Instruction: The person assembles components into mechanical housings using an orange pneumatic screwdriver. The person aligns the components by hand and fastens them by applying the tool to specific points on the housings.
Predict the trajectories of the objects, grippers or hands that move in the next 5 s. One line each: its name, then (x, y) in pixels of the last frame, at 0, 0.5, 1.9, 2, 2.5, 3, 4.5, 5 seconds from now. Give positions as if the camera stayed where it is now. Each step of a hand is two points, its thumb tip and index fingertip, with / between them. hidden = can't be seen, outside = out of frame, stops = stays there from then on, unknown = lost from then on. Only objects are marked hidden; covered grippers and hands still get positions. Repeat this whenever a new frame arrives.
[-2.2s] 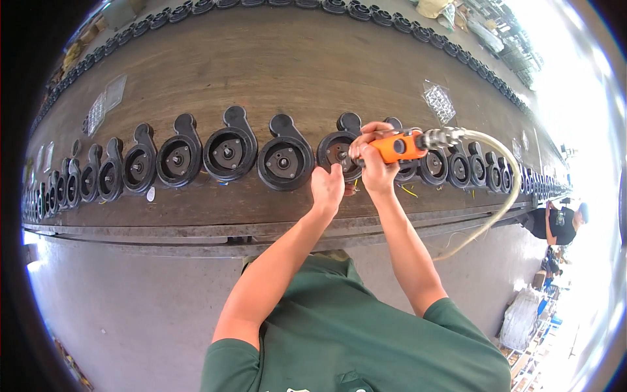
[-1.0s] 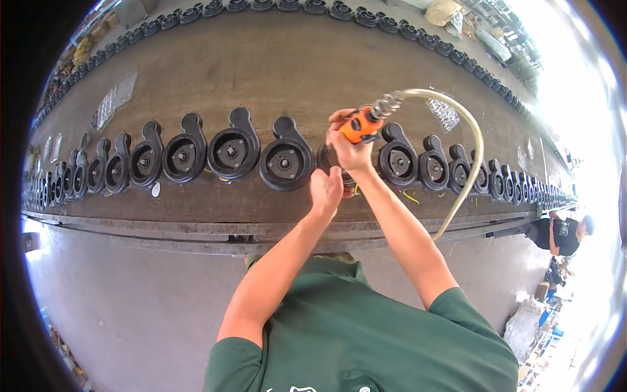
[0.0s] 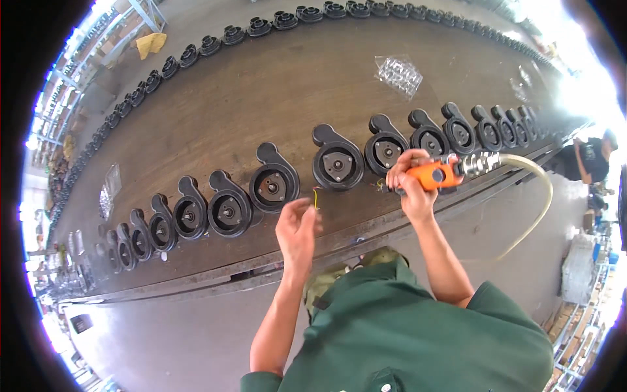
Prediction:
orange pneumatic screwdriver: (433, 175) (437, 159) (382, 118) (383, 117) (381, 116) (385, 114) (357, 110) (386, 129)
black round housing with metal plate: (273, 185) (315, 174) (334, 175) (334, 174) (336, 172) (339, 172) (335, 159) (339, 162)
left hand: (310, 204)/(304, 201) (338, 182)/(326, 155) (335, 181)/(325, 169) (334, 181)/(325, 169) (336, 180)/(326, 169) stops
right hand: (400, 175)/(403, 160) (406, 159)/(409, 145) (352, 125)/(354, 114) (353, 125)/(354, 114) (353, 123)/(352, 113) (357, 120)/(355, 111) (334, 123)/(335, 115) (355, 141)/(357, 131)

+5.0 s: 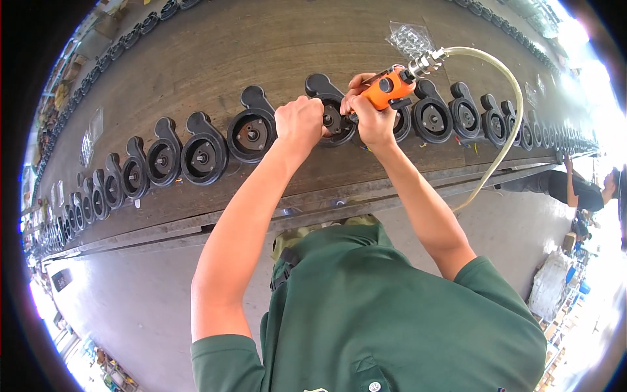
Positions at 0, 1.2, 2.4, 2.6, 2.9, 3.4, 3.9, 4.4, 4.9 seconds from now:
orange pneumatic screwdriver: (387, 89) (365, 102) (365, 73) (360, 70) (360, 66) (354, 69) (349, 72) (346, 73) (343, 80)
right hand: (350, 96)/(355, 85) (335, 113)/(337, 105) (332, 83)/(335, 72) (327, 84)/(333, 73) (329, 80)/(333, 69) (322, 80)/(323, 68) (318, 87)/(314, 74) (314, 89)/(312, 76) (307, 97)/(308, 84)

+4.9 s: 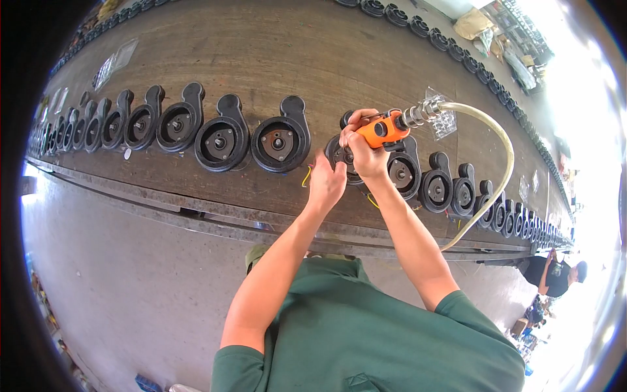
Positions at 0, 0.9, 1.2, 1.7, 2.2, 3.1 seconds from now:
orange pneumatic screwdriver: (383, 130) (381, 140) (385, 142) (412, 164) (400, 166) (447, 284)
right hand: (346, 132)/(352, 120) (346, 138)/(350, 121) (353, 138)/(359, 123) (381, 155)/(387, 144) (369, 162)/(374, 150) (427, 261)/(441, 250)

